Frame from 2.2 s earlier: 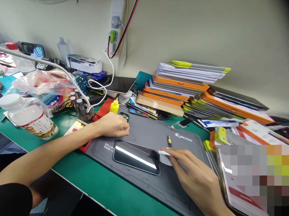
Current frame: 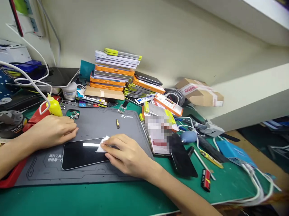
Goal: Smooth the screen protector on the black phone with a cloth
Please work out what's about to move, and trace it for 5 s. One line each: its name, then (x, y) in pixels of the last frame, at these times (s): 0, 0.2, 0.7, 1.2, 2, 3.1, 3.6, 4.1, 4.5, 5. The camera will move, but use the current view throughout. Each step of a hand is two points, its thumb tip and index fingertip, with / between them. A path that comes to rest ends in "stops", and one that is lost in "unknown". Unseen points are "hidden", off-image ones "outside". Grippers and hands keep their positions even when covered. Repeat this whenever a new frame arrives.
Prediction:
small white cleaning cloth: (103, 145) (103, 142) (105, 157) (109, 159) (115, 154) (110, 154) (99, 144) (68, 147) (67, 152) (68, 153)
left hand: (76, 129)/(67, 135) (77, 128)/(69, 134) (78, 134)/(71, 138) (76, 135)/(64, 142) (77, 135)/(64, 142) (80, 131)/(71, 137) (79, 131)/(72, 135) (74, 120)/(70, 129) (75, 119)/(71, 128) (75, 120)/(68, 132)
right hand: (107, 152)/(100, 148) (107, 149)/(102, 143) (110, 162)/(104, 166) (116, 158)/(108, 164) (121, 154)/(113, 161) (105, 153)/(113, 153) (93, 144)/(103, 141) (66, 148)/(72, 145) (62, 152)/(69, 149) (65, 154)/(66, 144)

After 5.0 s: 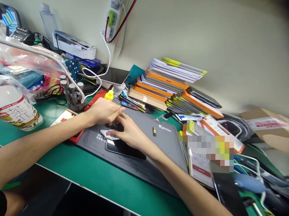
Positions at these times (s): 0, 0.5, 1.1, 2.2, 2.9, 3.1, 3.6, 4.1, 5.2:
small white cleaning cloth: (109, 134) (111, 130) (110, 146) hidden (158, 140) stops
left hand: (124, 110)/(112, 118) (126, 109)/(114, 117) (127, 110)/(115, 116) (125, 127)/(124, 127) (114, 145)/(116, 142) (114, 143)/(116, 141) (111, 145)/(115, 139) (111, 143)/(115, 140) (111, 146)/(113, 141)
right hand: (107, 135)/(110, 127) (110, 128)/(111, 127) (107, 146)/(108, 130) (156, 146)/(148, 135) (149, 159)/(145, 140) (149, 159)/(145, 141) (148, 159)/(144, 141) (149, 158)/(143, 144) (150, 157)/(142, 143)

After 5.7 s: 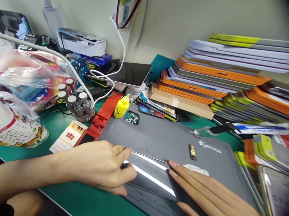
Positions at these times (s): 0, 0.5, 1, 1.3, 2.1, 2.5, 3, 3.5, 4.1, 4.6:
small white cleaning cloth: (196, 170) (196, 170) (196, 170) (196, 170) (196, 170) (194, 169) (191, 167) (184, 167) (191, 166) (197, 165)
left hand: (129, 191)/(123, 168) (126, 182)/(129, 166) (127, 182)/(132, 162) (127, 183)/(140, 151) (125, 181)/(146, 150) (118, 169)/(147, 148) (118, 163)/(145, 145) (120, 173)/(143, 147) (122, 178)/(141, 151) (123, 180)/(139, 156)

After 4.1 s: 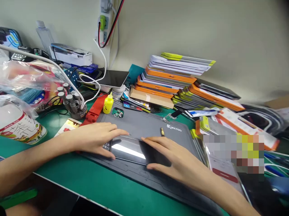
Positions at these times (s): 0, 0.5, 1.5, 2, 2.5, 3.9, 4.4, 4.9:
left hand: (113, 158)/(126, 135) (114, 159)/(125, 139) (116, 160)/(129, 138) (115, 153)/(128, 139) (119, 148)/(124, 137) (114, 144)/(126, 129) (113, 140)/(121, 128) (110, 138)/(119, 129)
right hand: (147, 165)/(142, 140) (153, 163)/(149, 141) unknown

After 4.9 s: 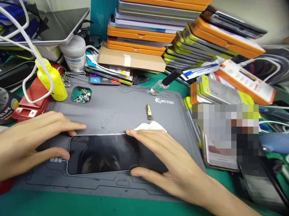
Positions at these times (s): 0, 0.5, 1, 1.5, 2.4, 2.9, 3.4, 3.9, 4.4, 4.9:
left hand: (67, 147)/(78, 128) (66, 147)/(81, 128) (68, 155)/(82, 135) (69, 156)/(82, 138) (69, 156)/(81, 139) (70, 157)/(81, 140) (69, 157)/(81, 140) (68, 150)/(81, 135) (66, 145)/(79, 134) (60, 144)/(80, 135)
right hand: (133, 166)/(129, 131) (133, 167)/(129, 129) (135, 165)/(130, 136) (136, 165)/(130, 138) (136, 166)/(131, 139) (135, 165)/(130, 139) (134, 165)/(129, 138) (133, 167)/(130, 133) (133, 170)/(128, 134) (140, 179)/(138, 123)

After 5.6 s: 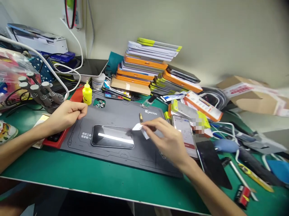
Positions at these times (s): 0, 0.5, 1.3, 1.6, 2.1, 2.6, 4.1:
small white cleaning cloth: (141, 129) (98, 138) (133, 142) (132, 141) (133, 143) (131, 148) (124, 131)
right hand: (144, 126)/(141, 126) (104, 133)/(102, 134) (141, 140)/(133, 140) (140, 142)/(131, 138) (141, 149)/(134, 142) (137, 150)/(131, 146) (129, 140)/(119, 132)

